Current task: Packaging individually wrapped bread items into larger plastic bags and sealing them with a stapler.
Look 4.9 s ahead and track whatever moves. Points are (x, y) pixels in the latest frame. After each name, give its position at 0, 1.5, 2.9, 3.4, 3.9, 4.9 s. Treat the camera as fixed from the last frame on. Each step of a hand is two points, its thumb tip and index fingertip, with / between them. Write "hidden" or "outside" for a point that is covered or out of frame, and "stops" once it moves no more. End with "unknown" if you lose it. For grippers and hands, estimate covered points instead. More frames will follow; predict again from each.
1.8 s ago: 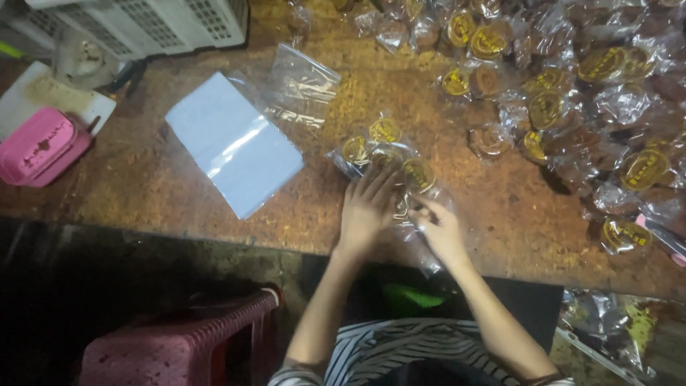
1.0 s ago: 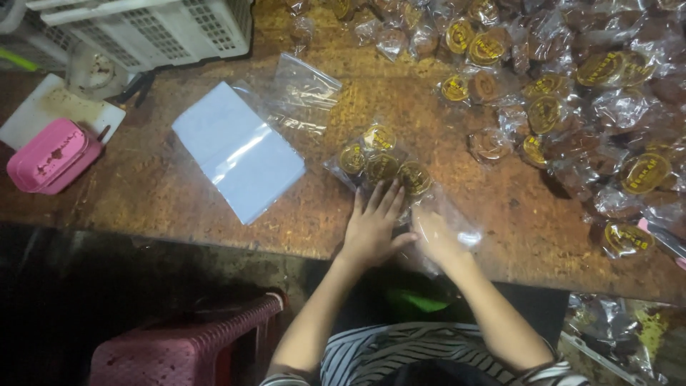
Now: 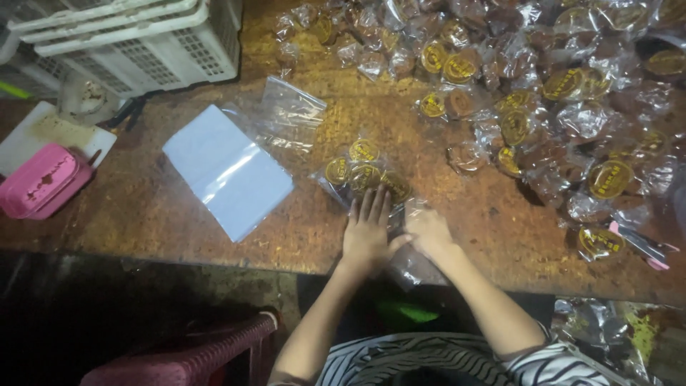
clear plastic bag filled with breads: (371, 193) (407, 208) (412, 225) (403, 211) (404, 211) (415, 238)
left hand: (415, 240)/(389, 194) (411, 220)/(377, 170) (400, 229)/(397, 203) (403, 203)/(392, 207) (386, 165)/(385, 141) (414, 246)/(410, 237)
right hand: (401, 229)/(405, 228) (431, 203)/(401, 180) (444, 206)/(451, 189) (446, 190)/(432, 179) (419, 207)/(415, 202) (424, 221)/(418, 214)

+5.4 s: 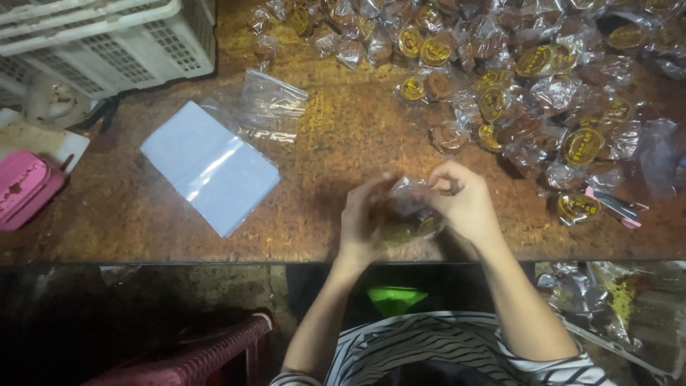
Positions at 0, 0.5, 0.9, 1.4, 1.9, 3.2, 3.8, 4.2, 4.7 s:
clear plastic bag filled with breads: (407, 214) (410, 222) (413, 222) (399, 226) (407, 222) (381, 217) (380, 210) (374, 201) (379, 200)
pink stapler: (613, 206) (613, 206) (613, 206) (613, 206) (613, 206) (392, 226) (399, 213) (454, 198) (540, 207)
left hand: (413, 223)/(390, 176) (408, 225)/(413, 205) (402, 217)/(403, 210) (394, 231)/(396, 207) (394, 226)/(386, 230) (376, 233)/(371, 229) (371, 230)/(369, 234) (389, 233)/(352, 207) (363, 197)/(363, 188)
right hand: (419, 193)/(430, 179) (420, 212)/(411, 203) (425, 212)/(424, 198) (416, 231)/(401, 207) (493, 177)/(485, 171) (373, 223)/(409, 192) (374, 209)/(383, 205) (496, 180)/(459, 171) (614, 195)/(643, 184)

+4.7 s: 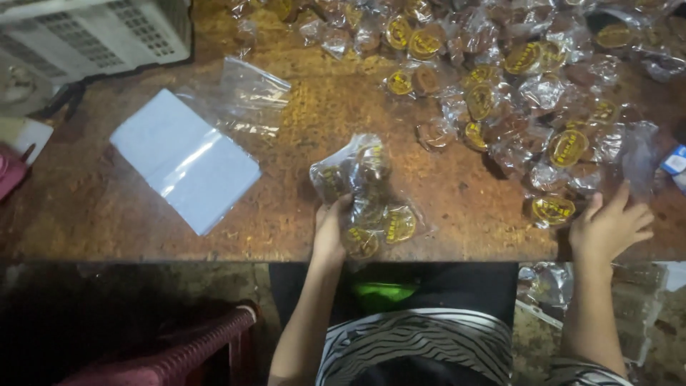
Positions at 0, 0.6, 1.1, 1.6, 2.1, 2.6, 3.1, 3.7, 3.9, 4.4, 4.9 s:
clear plastic bag filled with breads: (367, 198) (393, 241) (410, 241) hidden hidden hidden hidden hidden hidden hidden hidden
pink stapler: (527, 209) (608, 217) stops
clear plastic bag: hidden hidden hidden hidden hidden (197, 162) (199, 159) (311, 189) (319, 198) (326, 189) (317, 202)
wrapped round bread: (436, 133) (436, 133) (436, 133) (436, 133) (436, 133) (436, 133) (436, 133) (456, 121) (435, 131) (413, 148) (423, 182)
wrapped round bread with yellow label: (551, 210) (551, 210) (551, 210) (551, 210) (548, 200) (548, 194) (548, 188) stops
left hand: (350, 196)/(350, 186) (363, 218)/(374, 215) (353, 229)/(360, 224) (256, 230)/(262, 217) (262, 198)/(237, 181) (235, 203)/(232, 187) (231, 182)/(228, 186) (361, 216)/(360, 212) (372, 228)/(364, 223) (366, 239)/(373, 237) (381, 214)/(377, 212)
right hand: (600, 195)/(628, 184) (514, 194)/(532, 187) (442, 256)/(440, 254) (525, 102)/(509, 105) (528, 212)/(547, 200) (522, 116)/(537, 107) (410, 193)/(415, 182) (472, 116)/(475, 115) (429, 129)/(448, 123) (412, 162)/(418, 134) (418, 197)/(419, 182)

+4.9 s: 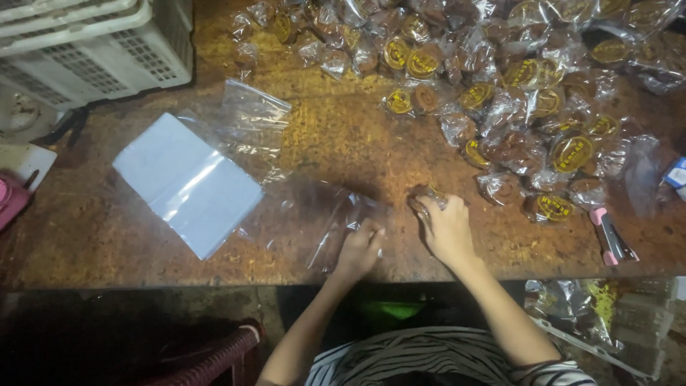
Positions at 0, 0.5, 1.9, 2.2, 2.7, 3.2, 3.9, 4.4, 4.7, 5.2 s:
clear plastic bag: (319, 223) (328, 223) (362, 189) (349, 202) (341, 189) (352, 199) (351, 193) (346, 194) (345, 197) (343, 190)
wrapped round bread: (426, 202) (427, 201) (394, 211) (365, 212) (357, 221) (363, 226) (353, 221) (353, 221) (353, 221) (346, 216)
wrapped round bread with yellow label: (549, 207) (549, 207) (549, 207) (549, 207) (549, 207) (544, 210) (489, 187) (479, 246) (420, 248) (384, 227)
wrapped round bread: (498, 188) (498, 188) (498, 188) (498, 188) (498, 188) (498, 188) (493, 198) (468, 251) (422, 255) hidden
left hand: (384, 234)/(380, 232) (388, 256)/(387, 257) (388, 247)/(402, 237) (407, 274)/(420, 264) (356, 230)/(343, 204) (354, 236)/(347, 207) (403, 257)/(407, 256) (395, 249)/(398, 244) (396, 264)/(408, 233) (394, 263)/(404, 246)
right hand: (420, 216)/(421, 201) (419, 216)/(420, 199) (377, 214)/(379, 193) (335, 192)/(354, 171) (363, 214)/(363, 205) (523, 205)/(524, 199) (479, 184)/(504, 184) (470, 246)/(458, 220) (418, 228)/(411, 229) (384, 231)/(381, 220)

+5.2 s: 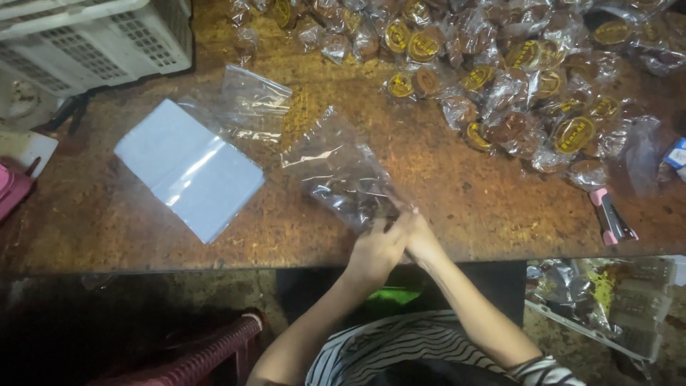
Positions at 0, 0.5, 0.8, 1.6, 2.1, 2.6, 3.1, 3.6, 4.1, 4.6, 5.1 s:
clear plastic bag: (345, 174) (366, 208) (371, 209) (365, 215) (365, 209) (366, 218) (358, 214) (364, 207) (360, 202) (365, 206) (359, 207)
wrapped round bread with yellow label: (386, 209) (354, 178) (359, 159) (345, 158) (344, 159) hidden hidden hidden hidden hidden hidden
left hand: (396, 245)/(406, 228) (431, 303)/(448, 286) (322, 163)/(311, 151) (338, 152)/(327, 150) (349, 134)/(347, 155) (352, 146)/(346, 141) (329, 159)/(333, 156) (352, 176)/(355, 146) (370, 200)/(372, 180) (353, 173)/(362, 156) (347, 177)/(356, 159)
right hand: (386, 213)/(383, 203) (353, 193)/(366, 169) (361, 193)/(375, 175) (348, 199)/(358, 174) (349, 205)/(354, 175) (341, 204)/(340, 190) (333, 199)/(343, 189) (367, 197)/(382, 194) (385, 216)/(396, 213) (368, 211)/(371, 201) (358, 184)/(363, 183)

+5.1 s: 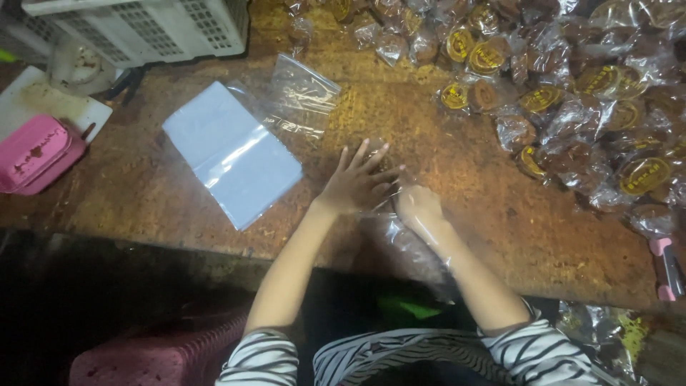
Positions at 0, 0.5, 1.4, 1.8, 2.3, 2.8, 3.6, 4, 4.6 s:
wrapped round bread with yellow label: (539, 99) (539, 99) (539, 99) (539, 99) (539, 99) (535, 103) (503, 138) (464, 199) (453, 302)
left hand: (388, 188)/(400, 171) (369, 162)/(361, 163) (393, 168)/(402, 143) (476, 275)/(470, 259) (445, 298)/(473, 295) (434, 296)/(436, 283) (419, 281)/(436, 264) (423, 288)/(419, 262) (416, 284)/(435, 263)
right hand: (396, 196)/(401, 195) (372, 229)/(368, 223) (395, 237)/(393, 218) (529, 183)/(518, 188) (563, 107)/(595, 93) (541, 113)/(556, 96) (480, 154)/(507, 140) (468, 212)/(471, 177) (447, 297)/(430, 288)

